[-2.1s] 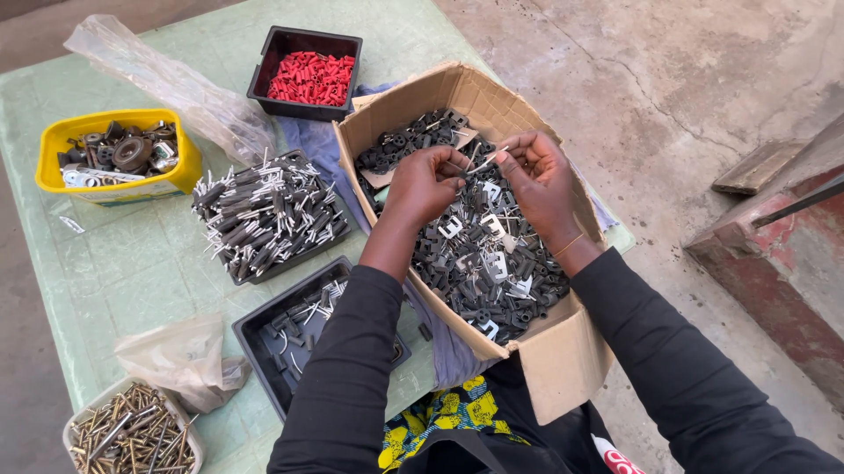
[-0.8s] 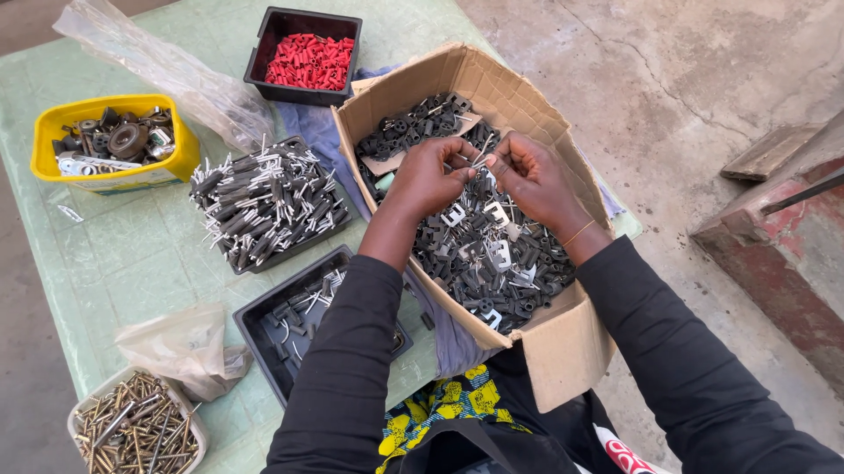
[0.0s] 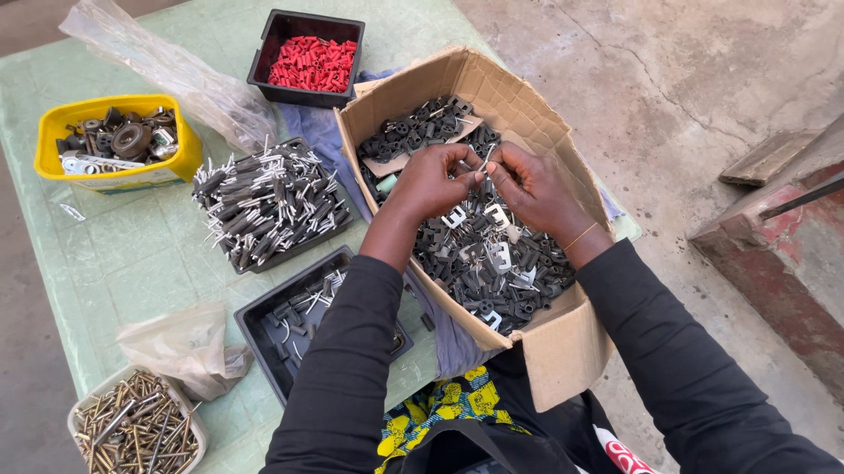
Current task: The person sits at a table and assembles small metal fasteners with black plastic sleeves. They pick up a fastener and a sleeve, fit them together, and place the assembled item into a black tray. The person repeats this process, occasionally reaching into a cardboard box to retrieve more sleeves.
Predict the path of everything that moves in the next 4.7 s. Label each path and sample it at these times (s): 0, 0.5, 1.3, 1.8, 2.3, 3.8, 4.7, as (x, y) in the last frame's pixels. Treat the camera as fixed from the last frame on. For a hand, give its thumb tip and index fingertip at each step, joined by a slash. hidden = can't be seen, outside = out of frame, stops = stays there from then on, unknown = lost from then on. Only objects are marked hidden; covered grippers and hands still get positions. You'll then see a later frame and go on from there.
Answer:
black plastic sleeve with metal pins: (475, 172) (474, 177) (455, 136) (457, 140) (471, 168) (470, 164) (464, 158)
thin silver metal pin: (484, 166) (482, 168) (458, 123) (462, 123) hidden hidden hidden
left hand: (477, 177)/(485, 173) (477, 182)/(481, 177) (456, 138)/(461, 139) (467, 144)/(466, 139) (474, 181)/(483, 165) (480, 176)/(481, 159) (473, 163)/(475, 147)
right hand: (491, 159)/(493, 176) (489, 168)/(487, 179) (507, 212)/(511, 199) (504, 183)/(501, 176) (497, 162)/(502, 158) stops

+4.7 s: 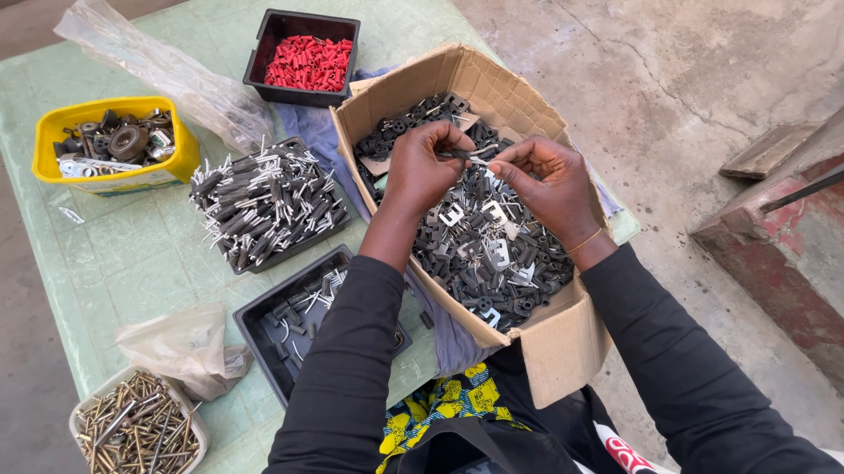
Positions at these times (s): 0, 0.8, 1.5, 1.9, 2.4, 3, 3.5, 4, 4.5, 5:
black plastic sleeve with metal pins: (460, 155) (462, 159) (466, 169) (470, 173) (473, 174) (475, 179) (379, 109) hidden hidden hidden
left hand: (470, 161)/(472, 145) (469, 167)/(471, 154) (471, 179)/(473, 167) (469, 181)/(473, 169) (474, 187)/(477, 171) (473, 190)/(476, 173) (391, 125)/(384, 104) (213, 191)/(208, 175) (174, 209)/(166, 174) (265, 307)/(276, 283)
right hand: (490, 161)/(497, 155) (491, 163)/(499, 162) (492, 160)/(498, 164) (490, 168)/(492, 169) (495, 161)/(490, 176) (497, 167)/(492, 181) (496, 160)/(498, 181) (488, 177)/(490, 184) (489, 174)/(493, 181) (484, 180)/(491, 182)

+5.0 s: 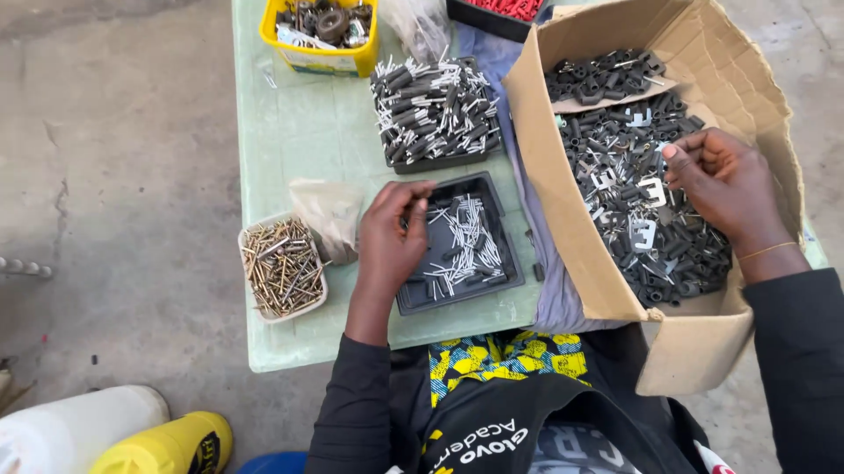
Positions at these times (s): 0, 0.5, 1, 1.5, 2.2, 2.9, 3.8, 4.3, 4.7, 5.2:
black plastic sleeve with metal pins: hidden hidden hidden (472, 236) (458, 239) (452, 260) (444, 266) (459, 274) (476, 287) (466, 287)
left hand: (421, 201)/(435, 184) (491, 250)/(480, 213) (488, 252)/(481, 228) (465, 242)/(458, 234) (448, 247)/(452, 232) (432, 269)/(441, 256) (429, 271)/(440, 259) (448, 280)/(457, 269) (461, 285)/(472, 278) (453, 288)/(465, 279)
right hand: (667, 153)/(673, 158) (660, 159)/(665, 161) (658, 159)/(666, 162) (686, 141)/(693, 147) (497, 350)/(499, 340) (466, 276)/(469, 251) (503, 292)/(499, 284) (507, 296)/(514, 293) (506, 289)/(504, 286) (512, 286)/(505, 277)

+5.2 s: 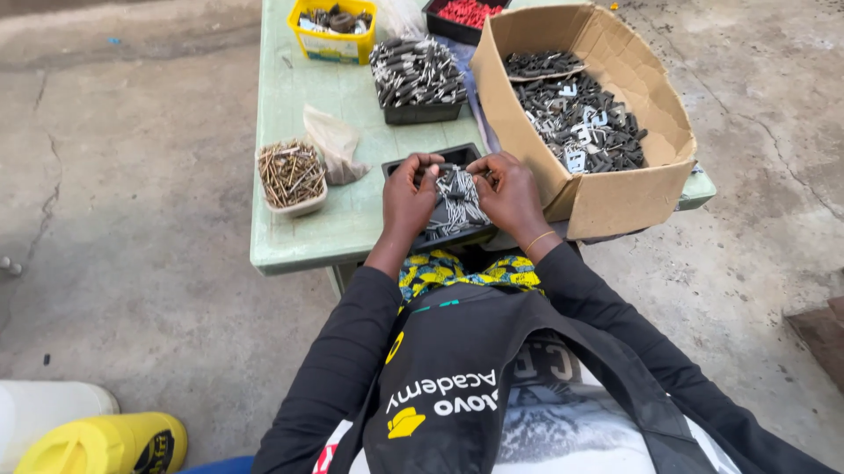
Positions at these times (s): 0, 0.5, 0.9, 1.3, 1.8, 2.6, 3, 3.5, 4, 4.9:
left hand: (431, 168)/(440, 160) (425, 167)/(434, 158) (419, 167)/(429, 156) (412, 165)/(424, 156) (421, 168)/(434, 162) (430, 173)/(445, 165) (427, 168)/(441, 161) (414, 165)/(427, 157) (416, 165)/(431, 160) (425, 167)/(439, 164)
right hand: (477, 178)/(471, 168) (445, 205)/(455, 203) (448, 190)/(453, 186) (468, 171)/(465, 168) (459, 175)/(458, 163) (460, 171)/(453, 166) (466, 170)/(448, 162) (459, 198)/(460, 201) (473, 160)/(474, 155) (459, 161)/(467, 155)

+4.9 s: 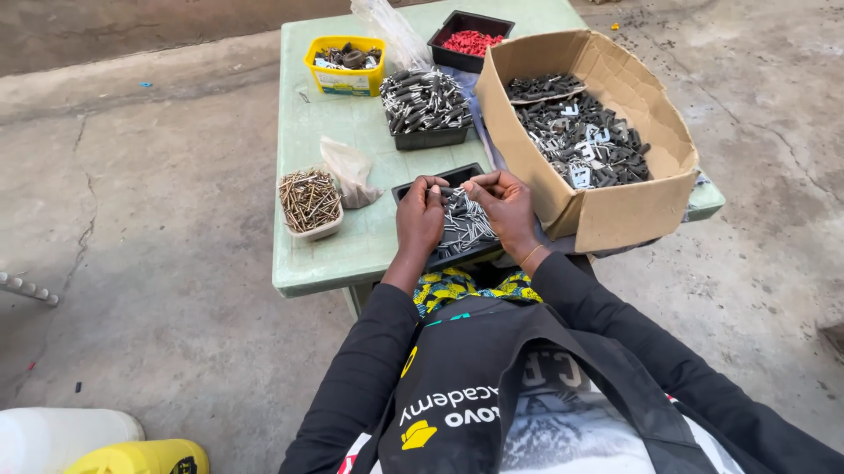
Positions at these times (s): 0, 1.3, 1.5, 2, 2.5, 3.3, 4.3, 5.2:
black plastic sleeve with metal pins: (447, 191) (447, 193) (445, 192) (443, 189) (442, 189) (450, 188) (428, 179) (430, 185)
left hand: (432, 189)/(445, 185) (433, 189)/(446, 186) (429, 188)/(444, 184) (429, 187)/(444, 183) (427, 187)/(442, 183) (435, 188)/(451, 183) (414, 182)/(428, 171) (414, 184)/(430, 180)
right hand: (463, 181)/(471, 176) (454, 197)/(461, 190) (455, 193)/(456, 185) (464, 191)/(457, 182) (465, 191)/(463, 183) (462, 185)/(465, 181) (443, 220)/(447, 201) (453, 190)/(451, 185)

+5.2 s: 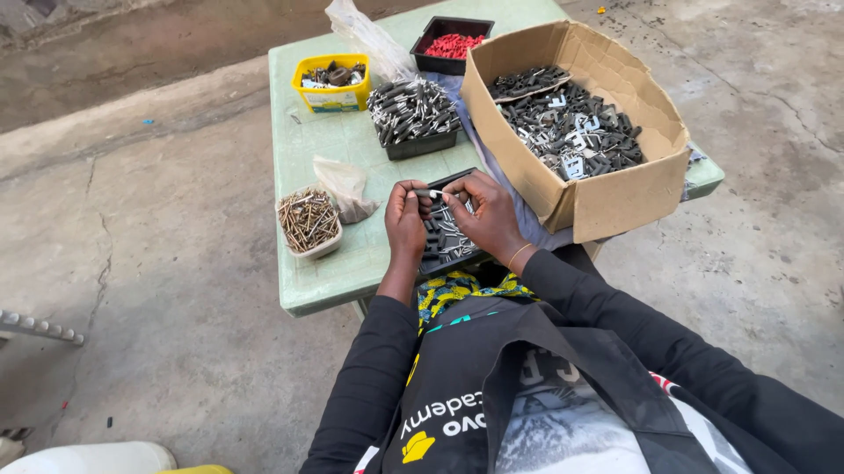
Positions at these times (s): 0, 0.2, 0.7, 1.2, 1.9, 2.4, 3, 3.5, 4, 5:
black plastic sleeve with metal pins: (425, 192) (429, 193) (427, 192) (429, 197) (436, 193) (437, 194) (442, 195) (443, 195) (447, 196) (427, 189)
left hand: (409, 192)/(425, 187) (410, 189)/(425, 184) (410, 190)/(420, 183) (413, 190)/(425, 184) (423, 192)/(432, 185) (424, 193)/(435, 187) (428, 195)/(437, 188) (427, 195)/(439, 190) (435, 197)/(446, 193) (413, 192)/(422, 183)

